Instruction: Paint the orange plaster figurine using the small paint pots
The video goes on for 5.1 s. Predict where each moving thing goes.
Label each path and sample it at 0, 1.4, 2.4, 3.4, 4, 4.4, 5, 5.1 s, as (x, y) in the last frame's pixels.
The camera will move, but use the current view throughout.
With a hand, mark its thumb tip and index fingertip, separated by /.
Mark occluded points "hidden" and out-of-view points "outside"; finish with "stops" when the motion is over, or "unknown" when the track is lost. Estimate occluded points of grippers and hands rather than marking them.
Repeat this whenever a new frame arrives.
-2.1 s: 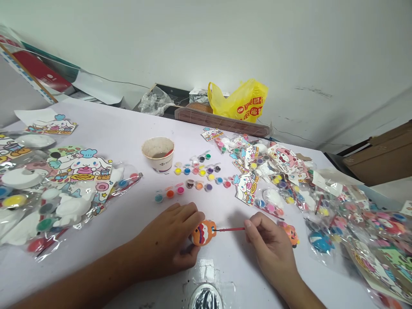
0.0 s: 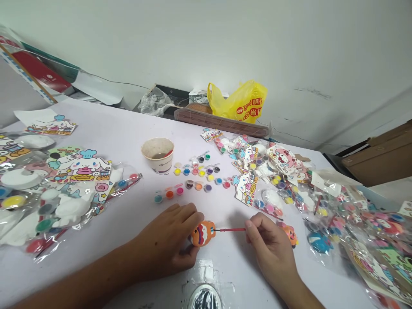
thin red paintbrush: (237, 229) (199, 168) (202, 164) (237, 230) stops
right hand: (245, 222)/(251, 242) (200, 167)/(202, 173) (205, 158)/(208, 168) (244, 222)/(249, 241) stops

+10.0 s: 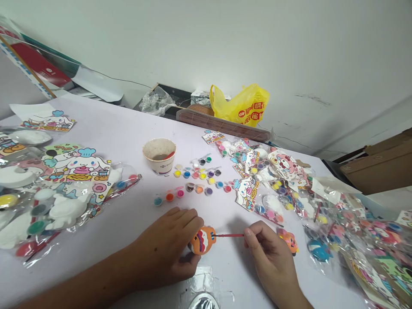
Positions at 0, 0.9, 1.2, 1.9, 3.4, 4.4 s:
thin red paintbrush: (238, 235) (238, 236) (239, 235) (241, 236) (215, 173) (160, 149)
right hand: (245, 230)/(247, 247) (248, 229)/(248, 246) (246, 230)/(245, 244) (251, 224)/(250, 248) (230, 171)/(234, 187) (160, 145)/(163, 149)

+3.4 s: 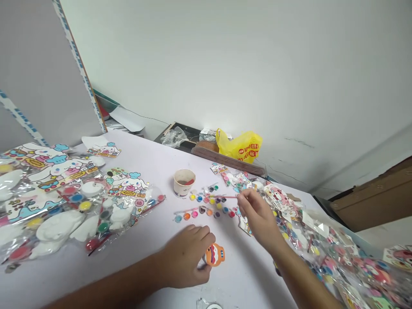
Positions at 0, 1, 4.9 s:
thin red paintbrush: (227, 197) (187, 176) (189, 181)
right hand: (238, 195)/(239, 207) (186, 174)/(187, 177) unknown

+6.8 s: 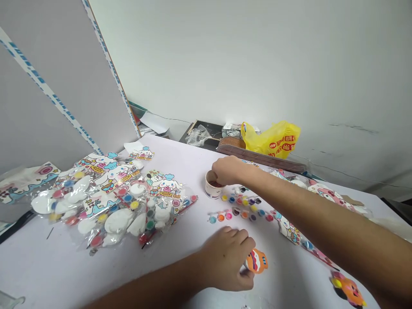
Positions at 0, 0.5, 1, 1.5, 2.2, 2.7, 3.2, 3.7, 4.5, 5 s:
thin red paintbrush: (216, 180) (224, 170) (230, 176) (239, 181) (254, 211) (246, 214) (243, 216) (241, 217) stops
left hand: (248, 274)/(248, 258) (248, 273)/(248, 258) (248, 272)/(248, 258) (247, 271)/(247, 257) (246, 272)/(247, 260) (247, 273)/(254, 255) (221, 226)/(225, 208) stops
right hand: (220, 179)/(219, 178) (228, 168)/(235, 170) (236, 175)/(245, 179) (250, 181)/(257, 186) (265, 205)/(271, 214) (252, 213)/(258, 220) (250, 217)/(253, 223) (249, 217)/(252, 222) (245, 212)/(243, 220) (247, 211)/(244, 218)

